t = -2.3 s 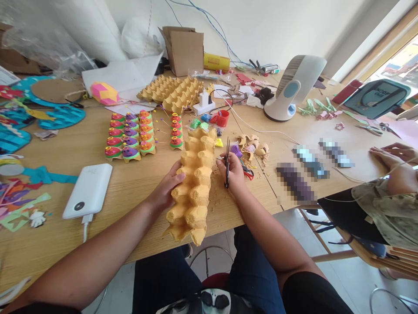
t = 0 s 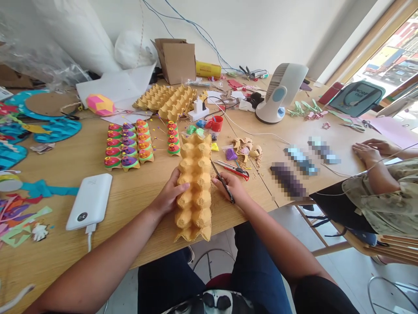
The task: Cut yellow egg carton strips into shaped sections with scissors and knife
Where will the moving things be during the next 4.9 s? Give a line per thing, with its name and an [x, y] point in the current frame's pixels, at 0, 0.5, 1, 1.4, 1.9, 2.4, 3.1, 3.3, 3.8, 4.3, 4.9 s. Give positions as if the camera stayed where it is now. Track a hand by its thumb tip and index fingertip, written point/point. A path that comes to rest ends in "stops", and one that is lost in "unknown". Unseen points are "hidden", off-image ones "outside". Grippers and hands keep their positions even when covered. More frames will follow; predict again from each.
black-handled scissors: [221, 181] [220, 181] [219, 182] [222, 182] [215, 176] [215, 176] [214, 173] [214, 173] [215, 172] [215, 172] [211, 168]
left hand: [189, 184]/[190, 166] [186, 180]/[188, 166] [183, 177]/[188, 162] [180, 177]/[186, 162] [181, 179]/[187, 163] [185, 183]/[190, 162] [187, 185]/[193, 165] [188, 185]/[193, 164] [188, 186]/[193, 165] [187, 185]/[194, 165] [184, 181]/[189, 164]
right hand: [210, 179]/[217, 185] [207, 182]/[216, 186] [208, 184]/[217, 187] [210, 184]/[215, 184] [206, 176]/[208, 169] [209, 176]/[207, 168] [207, 173]/[208, 167] [208, 172]/[209, 167] [209, 173]/[210, 166] [209, 172]/[209, 166] [205, 173]/[207, 170]

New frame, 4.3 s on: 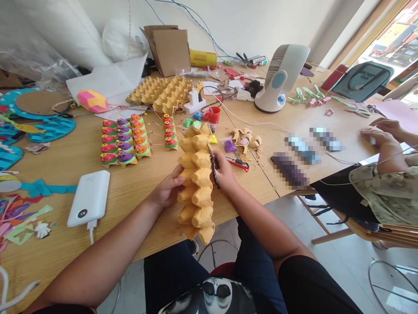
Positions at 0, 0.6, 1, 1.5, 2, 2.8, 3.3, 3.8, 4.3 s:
yellow two-row egg carton strip: [197, 181] [194, 177] [194, 179] [196, 179] [196, 179] [189, 181] [184, 187] [187, 186] [188, 184]
left hand: [185, 178]/[191, 158] [181, 174]/[186, 157] [182, 175]/[188, 159] [184, 176]/[191, 161] [185, 174]/[192, 159] [179, 170]/[184, 155] [175, 170]/[184, 157] [178, 170]/[186, 157] [179, 169]/[189, 161]
right hand: [207, 165]/[207, 158] [203, 165]/[205, 163] [206, 166]/[207, 164] [209, 168]/[208, 166] [208, 166]/[210, 168] [204, 165]/[207, 166] [205, 164]/[209, 160] [206, 162]/[210, 160] [207, 164]/[209, 164]

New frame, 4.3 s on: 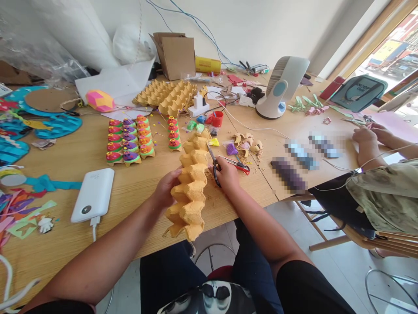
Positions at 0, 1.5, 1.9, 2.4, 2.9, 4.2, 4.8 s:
yellow two-row egg carton strip: [191, 184] [193, 177] [192, 177] [190, 176] [187, 173] [192, 176] [195, 176]
black-handled scissors: [214, 163] [217, 162] [218, 162] [221, 164] [217, 197] [231, 185] [219, 156]
left hand: [183, 170]/[192, 162] [188, 171]/[191, 158] [186, 168]/[189, 158] [181, 167]/[184, 156] [174, 170]/[183, 155] [181, 171]/[186, 155] [185, 173]/[189, 157]
right hand: [209, 166]/[211, 166] [205, 166]/[209, 162] [208, 164]/[210, 163] [208, 166]/[215, 164] [210, 203]/[212, 192] [219, 187]/[222, 184] [206, 163]/[212, 156]

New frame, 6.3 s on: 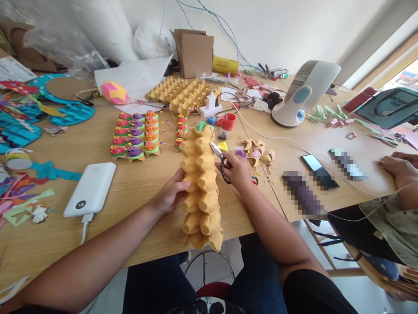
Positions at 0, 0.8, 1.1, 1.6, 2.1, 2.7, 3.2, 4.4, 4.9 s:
yellow two-row egg carton strip: [201, 186] [196, 191] [196, 190] [196, 192] [195, 191] [193, 186] stops
left hand: [191, 182]/[197, 164] [184, 178]/[191, 161] [185, 179]/[192, 164] [187, 182]/[193, 165] [186, 180]/[191, 164] [186, 179]/[187, 162] stops
right hand: [213, 162]/[218, 157] [213, 165]/[219, 167] [214, 165]/[217, 162] [217, 159]/[223, 155] [218, 160]/[222, 156] [221, 159]/[225, 154] [219, 161]/[222, 155] [214, 166]/[219, 168] [212, 167]/[219, 170]

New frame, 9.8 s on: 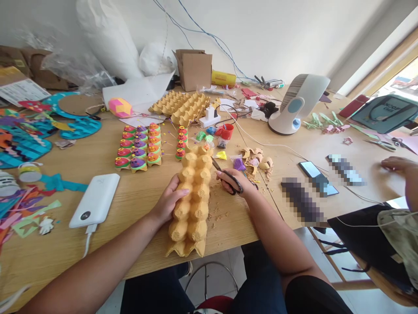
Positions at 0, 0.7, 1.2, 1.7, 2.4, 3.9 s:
black-handled scissors: [223, 174] [225, 175] [224, 175] [223, 175] [224, 175] [234, 164]
left hand: [189, 189]/[190, 174] [185, 187]/[188, 173] [187, 188]/[187, 173] [189, 189]/[187, 174] [185, 185]/[186, 169] [193, 195]/[198, 177]
right hand: [214, 171]/[219, 179] [215, 170]/[219, 178] [212, 174]/[221, 181] [212, 172]/[218, 181] [212, 174]/[220, 182] [226, 168]/[228, 161]

